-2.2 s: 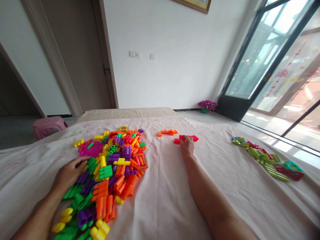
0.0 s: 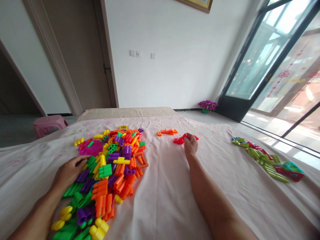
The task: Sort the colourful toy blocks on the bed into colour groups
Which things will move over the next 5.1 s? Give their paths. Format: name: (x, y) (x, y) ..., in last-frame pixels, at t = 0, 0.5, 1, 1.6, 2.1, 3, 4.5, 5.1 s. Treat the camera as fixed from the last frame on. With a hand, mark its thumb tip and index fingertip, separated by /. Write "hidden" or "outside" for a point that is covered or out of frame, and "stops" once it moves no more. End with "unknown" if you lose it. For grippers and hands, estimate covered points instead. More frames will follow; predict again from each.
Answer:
orange toy block: hidden hidden hidden (141, 154) (164, 142) (166, 145) hidden hidden
orange toy block: hidden hidden hidden hidden hidden hidden (137, 146) (158, 135)
right hand: (186, 138)/(186, 134) (187, 140)/(184, 135) (136, 165)/(134, 156) (142, 157)/(137, 153) (164, 142)/(163, 142) (167, 147)/(166, 144) (136, 152)/(136, 142) (158, 134)/(157, 135)

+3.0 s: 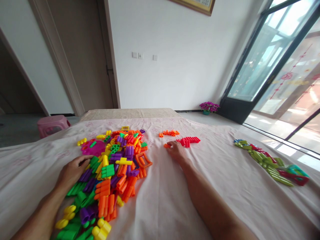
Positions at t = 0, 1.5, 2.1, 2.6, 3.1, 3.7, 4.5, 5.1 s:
orange toy block: hidden (139, 147) (160, 136) (168, 135) stops
right hand: (168, 148)/(167, 145) (138, 153)/(138, 143) (160, 135)/(159, 136) (166, 137)/(165, 134) (142, 148)/(141, 145) (141, 149)/(141, 144) (146, 147)/(143, 144) (147, 146)/(143, 143)

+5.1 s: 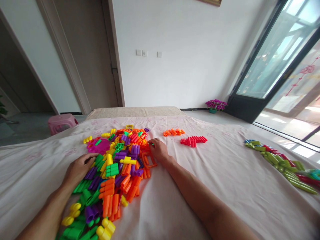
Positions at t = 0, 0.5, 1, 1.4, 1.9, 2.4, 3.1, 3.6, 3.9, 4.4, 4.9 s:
orange toy block: hidden hidden (146, 142) (148, 138) (150, 140) (151, 141) (155, 141) stops
right hand: (151, 145)/(147, 142) (149, 146)/(147, 143) (146, 147)/(146, 142) (152, 141)/(150, 139) (154, 142)/(151, 140) (154, 141)/(152, 144) stops

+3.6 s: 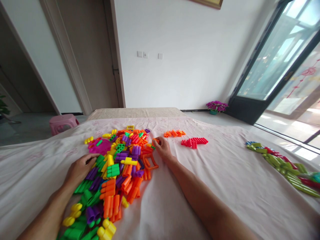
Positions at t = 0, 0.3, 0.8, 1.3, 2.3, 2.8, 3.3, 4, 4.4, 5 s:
orange toy block: (158, 141) (158, 141) (158, 142) (158, 142) (160, 139) (160, 139) (152, 135) stops
green toy block: (153, 147) (153, 147) (153, 147) (153, 147) (153, 147) (153, 147) (153, 147) (154, 145) (155, 144) (164, 140)
right hand: (154, 141)/(155, 143) (155, 141)/(154, 142) (155, 141)/(154, 142) (155, 141)/(154, 144) (158, 140)/(158, 138) (158, 141)/(158, 139) (159, 141)/(159, 135) (156, 149)/(150, 143) (155, 145)/(153, 143) (166, 140)/(162, 138)

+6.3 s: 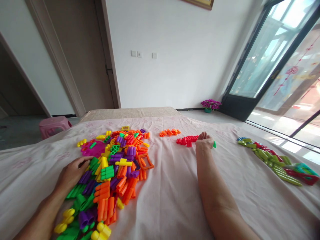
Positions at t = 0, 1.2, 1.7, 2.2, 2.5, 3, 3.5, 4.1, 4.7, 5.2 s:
green toy block: (137, 135) (137, 135) (141, 142) (144, 141) (176, 126) (211, 136) (208, 142) (204, 140) (203, 147) (203, 148)
right hand: (208, 134)/(208, 133) (141, 142)/(139, 134) (146, 144)/(143, 138) (145, 142)/(148, 141) (177, 126)/(178, 128) (210, 137)/(210, 136) (197, 131)/(200, 129) (204, 144)/(205, 137) (206, 145)/(208, 140) (201, 150)/(201, 144)

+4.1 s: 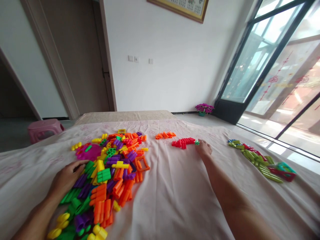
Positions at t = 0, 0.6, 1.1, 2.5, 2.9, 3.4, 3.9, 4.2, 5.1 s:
green toy block: (203, 147) (204, 146) hidden (195, 153) stops
green toy block: (197, 142) (196, 149) (196, 150) (192, 151) stops
purple toy block: (131, 156) (131, 156) (131, 156) (135, 153) (161, 152) stops
purple toy block: (130, 176) (130, 176) (130, 176) (130, 176) (130, 176) (130, 176) (130, 175) (141, 156) (158, 150)
right hand: (198, 146)/(198, 139) (199, 147)/(201, 142) (194, 152)/(194, 146) (137, 158)/(133, 147) (165, 157)/(158, 148) (167, 153)/(161, 148) (127, 182)/(126, 177) (143, 153)/(141, 154) (142, 161)/(136, 158)

